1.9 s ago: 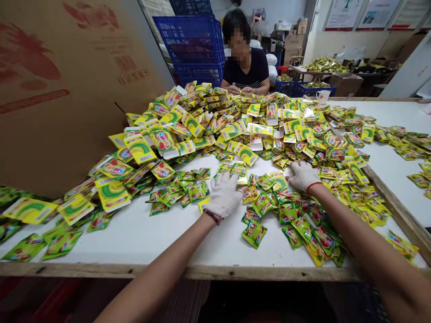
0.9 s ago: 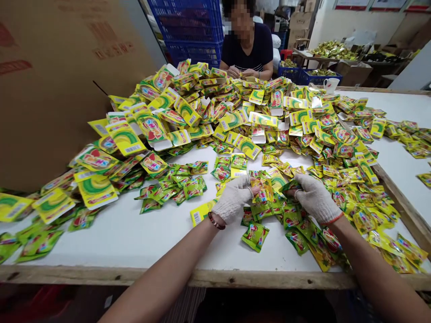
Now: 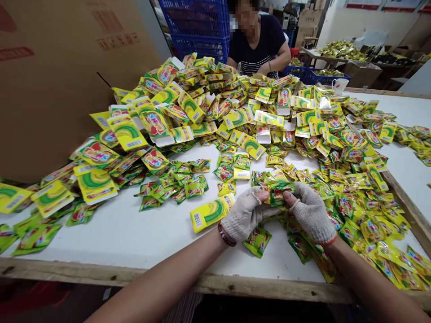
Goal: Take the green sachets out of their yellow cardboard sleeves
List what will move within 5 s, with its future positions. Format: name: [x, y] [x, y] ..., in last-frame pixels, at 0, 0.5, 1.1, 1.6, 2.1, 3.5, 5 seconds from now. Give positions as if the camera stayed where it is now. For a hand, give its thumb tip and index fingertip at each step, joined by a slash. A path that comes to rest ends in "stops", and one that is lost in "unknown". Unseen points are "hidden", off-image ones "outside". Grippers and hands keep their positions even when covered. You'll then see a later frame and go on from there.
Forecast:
yellow cardboard sleeve: [212, 213] [212, 213] [212, 213] [216, 230] [229, 231] [265, 237] [219, 264]
bunch of green sachets: [277, 193] [278, 189] [275, 193] [285, 197] [278, 205] [276, 218] hidden
left hand: [270, 194]/[268, 194] [277, 197]/[271, 187] [269, 204]/[268, 192] [215, 210]/[218, 205] [226, 234]/[227, 214] [257, 239]/[264, 212] [246, 217]/[246, 216]
right hand: [284, 193]/[293, 203] [282, 196]/[293, 206] [282, 197]/[279, 195] [285, 192]/[287, 189] [278, 202]/[276, 196] [284, 222]/[270, 222] [313, 196]/[305, 191]

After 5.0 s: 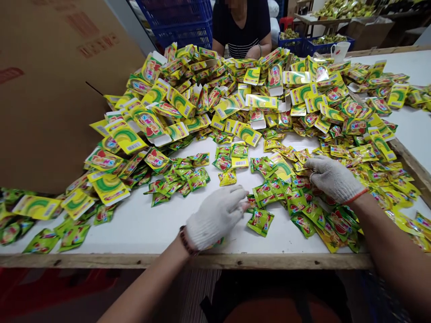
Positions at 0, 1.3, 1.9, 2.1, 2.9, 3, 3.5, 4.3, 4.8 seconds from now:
yellow cardboard sleeve: [217, 242] [202, 233] stops
yellow cardboard sleeve: [240, 155] [240, 155] [240, 155] [241, 152] [266, 180] [263, 182] [266, 189] [269, 190] [267, 197]
bunch of green and yellow sachets: hidden [276, 183] [291, 171] [288, 173] [290, 173] [288, 170] [291, 185] [286, 187] hidden
left hand: [246, 201]/[247, 200] [277, 186]/[275, 181] [233, 155]/[235, 155] [249, 158]/[237, 153] [265, 192]/[263, 168] [262, 191]/[260, 178] [266, 198]/[263, 182] [264, 199]/[267, 178] [265, 201]/[270, 179]
right hand: [313, 174]/[304, 171] [280, 181]/[279, 168] [288, 177]/[285, 165] [284, 178]/[281, 170] [284, 173]/[284, 163] [287, 170]/[286, 162] [289, 183]/[283, 184] [288, 184]/[289, 189] [275, 209]/[268, 212]

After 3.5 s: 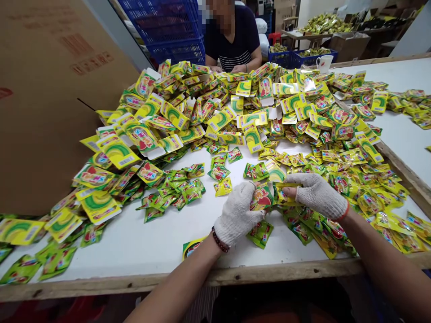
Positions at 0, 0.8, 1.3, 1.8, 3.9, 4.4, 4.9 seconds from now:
yellow cardboard sleeve: [262, 197] [265, 198] [262, 206] hidden hidden [154, 256] [154, 256]
yellow cardboard sleeve: [253, 139] [253, 139] [253, 139] [253, 139] [260, 134] [267, 187] [270, 199]
bunch of green and yellow sachets: hidden hidden hidden hidden [296, 173] [288, 180] [282, 194]
left hand: [262, 207]/[258, 190] [260, 207]/[262, 186] [261, 209]/[265, 187] [188, 238]/[186, 222] [262, 145]/[259, 140] [267, 200]/[262, 174] [263, 208]/[267, 190]
right hand: [283, 190]/[278, 191] [282, 191]/[284, 196] [271, 218]/[264, 222] [291, 179]/[290, 177] [295, 172]/[290, 167] [286, 179]/[284, 177] [282, 194]/[280, 197]

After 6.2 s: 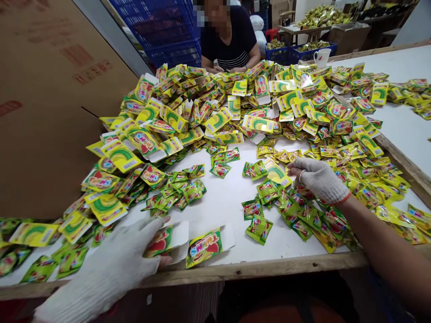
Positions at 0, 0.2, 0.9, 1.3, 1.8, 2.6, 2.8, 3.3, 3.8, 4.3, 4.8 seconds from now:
yellow cardboard sleeve: [225, 215] [206, 222] [133, 250] stops
yellow cardboard sleeve: [230, 137] [230, 137] [230, 137] [230, 137] [230, 137] [239, 180] [257, 191] [263, 197] [262, 197] [261, 193] [204, 227]
bunch of green and yellow sachets: hidden hidden [280, 171] [271, 192] [280, 167] [277, 172] [276, 176] [273, 189] [272, 190] hidden hidden
right hand: [290, 171]/[287, 171] [290, 165]/[283, 155] [289, 169]/[287, 174] [280, 189]/[284, 195] [281, 169]/[278, 160] [280, 169]/[279, 161] [277, 174]/[273, 165] [273, 190]/[269, 189] [276, 189]/[280, 194] [272, 191]/[269, 193] [277, 179]/[274, 182]

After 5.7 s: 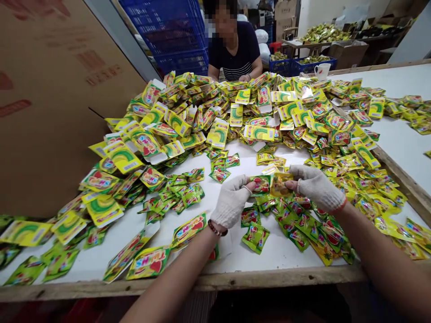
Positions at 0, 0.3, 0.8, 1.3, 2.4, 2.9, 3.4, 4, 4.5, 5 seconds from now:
yellow cardboard sleeve: [271, 176] [271, 176] [271, 176] [275, 178] [270, 191] [270, 205] [271, 203] [267, 199] [264, 202] [220, 244]
bunch of green and yellow sachets: [279, 184] [272, 193] [270, 195] [292, 179] [294, 172] [281, 195] hidden hidden hidden hidden
left hand: [259, 183]/[257, 185] [266, 195]/[263, 194] [266, 197]/[263, 196] [277, 168]/[267, 179] [268, 199]/[265, 182] [265, 212]/[269, 191] [264, 209]/[268, 185] [263, 207]/[265, 183] [263, 208]/[267, 185] [215, 253]/[225, 230]
right hand: [283, 184]/[278, 178] [275, 192]/[268, 186] [267, 197]/[267, 188] [288, 180]/[290, 179] [288, 173]/[285, 163] [281, 196]/[283, 200] [281, 191]/[281, 192] [281, 190]/[277, 194] [266, 210]/[265, 215] [269, 196]/[268, 198]

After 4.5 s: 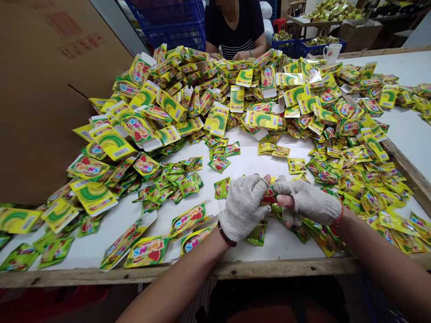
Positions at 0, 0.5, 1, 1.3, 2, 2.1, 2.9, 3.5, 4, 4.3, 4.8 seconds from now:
yellow cardboard sleeve: [188, 219] [188, 219] [188, 219] [151, 215] [165, 210] stops
yellow cardboard sleeve: [269, 195] [222, 235] hidden hidden hidden hidden hidden hidden hidden hidden hidden
yellow cardboard sleeve: hidden hidden hidden hidden hidden hidden [264, 139] [264, 139] [264, 139] [271, 132] [270, 150]
bunch of green and yellow sachets: hidden hidden hidden [264, 184] [298, 163] [297, 165] [277, 184] [279, 186] [284, 171] [295, 162] [292, 170]
left hand: [266, 200]/[271, 176] [216, 243]/[226, 220] [181, 238]/[186, 222] [198, 221]/[201, 218] [274, 150]/[265, 144] [272, 152]/[264, 146] [276, 176]/[272, 185] [280, 180]/[275, 187] [288, 176]/[283, 171] [277, 147]/[271, 136] [281, 163]/[276, 150]
right hand: [272, 203]/[270, 208] [273, 187]/[271, 190] [251, 189]/[249, 183] [270, 188]/[269, 186] [300, 164]/[292, 160] [299, 165]/[292, 163] [283, 183]/[289, 187] [287, 182]/[290, 188] [284, 172]/[283, 161] [299, 162]/[298, 155] [289, 166]/[283, 167]

